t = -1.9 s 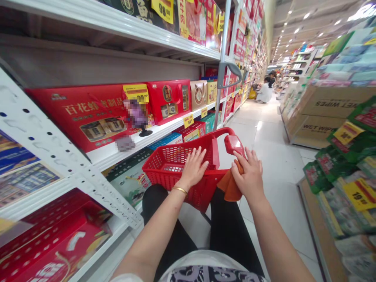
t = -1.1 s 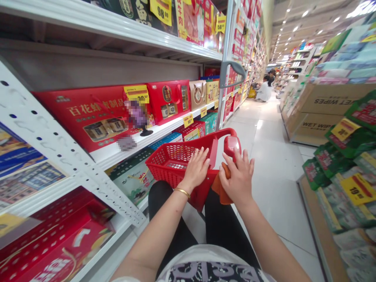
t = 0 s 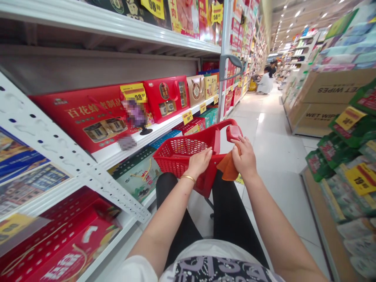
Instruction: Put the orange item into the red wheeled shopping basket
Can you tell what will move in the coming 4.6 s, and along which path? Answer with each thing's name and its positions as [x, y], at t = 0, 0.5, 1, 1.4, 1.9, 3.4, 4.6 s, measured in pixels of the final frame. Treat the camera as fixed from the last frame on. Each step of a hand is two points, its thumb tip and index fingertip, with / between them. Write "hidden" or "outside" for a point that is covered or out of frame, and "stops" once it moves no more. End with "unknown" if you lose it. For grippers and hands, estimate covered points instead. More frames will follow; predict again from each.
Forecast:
orange cloth: [229, 166] [227, 166] [237, 173] [237, 170] [239, 171] [238, 162] [235, 164]
left hand: [212, 152]/[213, 149] [210, 147]/[210, 140] [215, 147]/[213, 139] [215, 148]/[213, 140] [225, 146]/[223, 135] [228, 155]/[219, 133] [227, 160]/[219, 141]
right hand: [236, 148]/[231, 141] [226, 152]/[225, 140] [227, 153]/[222, 143] [228, 153]/[222, 140] [230, 152]/[223, 140] [227, 156]/[230, 136] [224, 156]/[216, 142]

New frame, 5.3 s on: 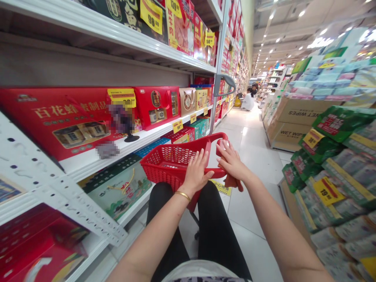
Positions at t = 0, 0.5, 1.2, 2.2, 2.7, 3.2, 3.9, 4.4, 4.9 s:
red wheeled shopping basket: [181, 164] [180, 164] [181, 164] [182, 164] [180, 164] [181, 164] [191, 162] [196, 161] [199, 159]
orange cloth: [233, 180] [234, 181] hidden [229, 166] [224, 173] [232, 157] [234, 162] [227, 167] [231, 165]
left hand: [215, 172]/[208, 152] [213, 173]/[206, 154] [214, 173]/[207, 154] [230, 172]/[216, 148] [227, 174]/[214, 147] [229, 179]/[218, 148] unknown
right hand: [218, 159]/[215, 145] [218, 161]/[211, 148] [216, 143]/[214, 135] [216, 151]/[214, 138] [215, 158]/[212, 142] [214, 144]/[210, 139] [221, 145]/[216, 144] [217, 146]/[216, 147] [210, 152]/[210, 149]

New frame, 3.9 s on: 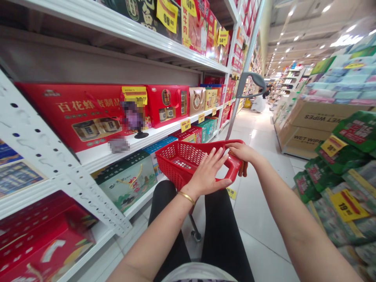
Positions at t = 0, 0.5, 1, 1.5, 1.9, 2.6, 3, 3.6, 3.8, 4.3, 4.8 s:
red wheeled shopping basket: [198, 162] [204, 161] [206, 160] [207, 162] [209, 161] [207, 160] [207, 161] [207, 161] [207, 161] [205, 161] [199, 159]
orange cloth: [243, 166] [236, 171] [241, 169] [236, 168] [240, 166] [228, 162] [220, 152] [217, 158] [214, 157] [215, 155] [211, 152]
right hand: [230, 147]/[225, 145] [226, 147]/[224, 148] [218, 154]/[218, 151] [205, 158]/[200, 143] [211, 154]/[219, 149] [205, 160]/[207, 150] [223, 140]/[220, 129] [205, 155]/[208, 143] [207, 160]/[210, 148] [207, 156]/[210, 145] [205, 153]/[205, 144]

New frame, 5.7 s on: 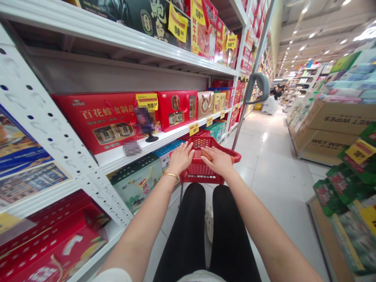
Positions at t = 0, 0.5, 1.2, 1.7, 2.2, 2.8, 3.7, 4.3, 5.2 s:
orange cloth: [210, 155] [212, 154] [218, 153] [224, 159] [218, 156] [220, 157] [223, 163] [227, 162] [232, 163]
right hand: [203, 158]/[202, 149] [205, 155]/[208, 146] [211, 152]/[217, 146] [215, 151]/[215, 147] [209, 155]/[213, 147] [215, 153]/[215, 148] [196, 157]/[197, 149] [203, 155]/[202, 149] [205, 154]/[205, 147]

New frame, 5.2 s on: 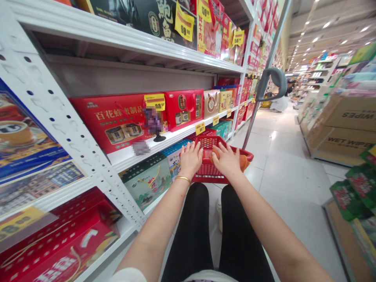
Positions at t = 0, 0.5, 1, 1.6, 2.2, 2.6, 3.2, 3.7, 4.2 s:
right hand: [212, 153]/[212, 146] [219, 151]/[219, 146] [222, 151]/[221, 145] [218, 153]/[217, 145] [211, 153]/[212, 147] [221, 152]/[222, 146] [214, 154]/[214, 147] [220, 155]/[220, 147] [226, 153]/[226, 147]

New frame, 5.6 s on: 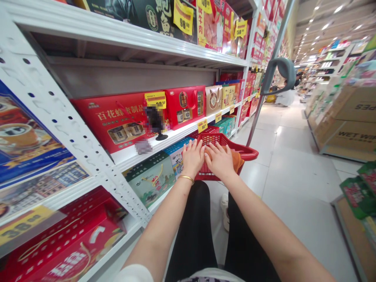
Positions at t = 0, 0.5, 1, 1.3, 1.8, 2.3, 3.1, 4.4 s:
orange cloth: [235, 160] [240, 161] [246, 159] [241, 158] [238, 160] [235, 159] [240, 158] [238, 157]
right hand: [206, 154]/[206, 146] [211, 152]/[211, 146] [219, 151]/[220, 144] [216, 154]/[215, 146] [209, 155]/[209, 147] [206, 155]/[205, 148] [229, 150]/[227, 145] [226, 149]/[225, 144]

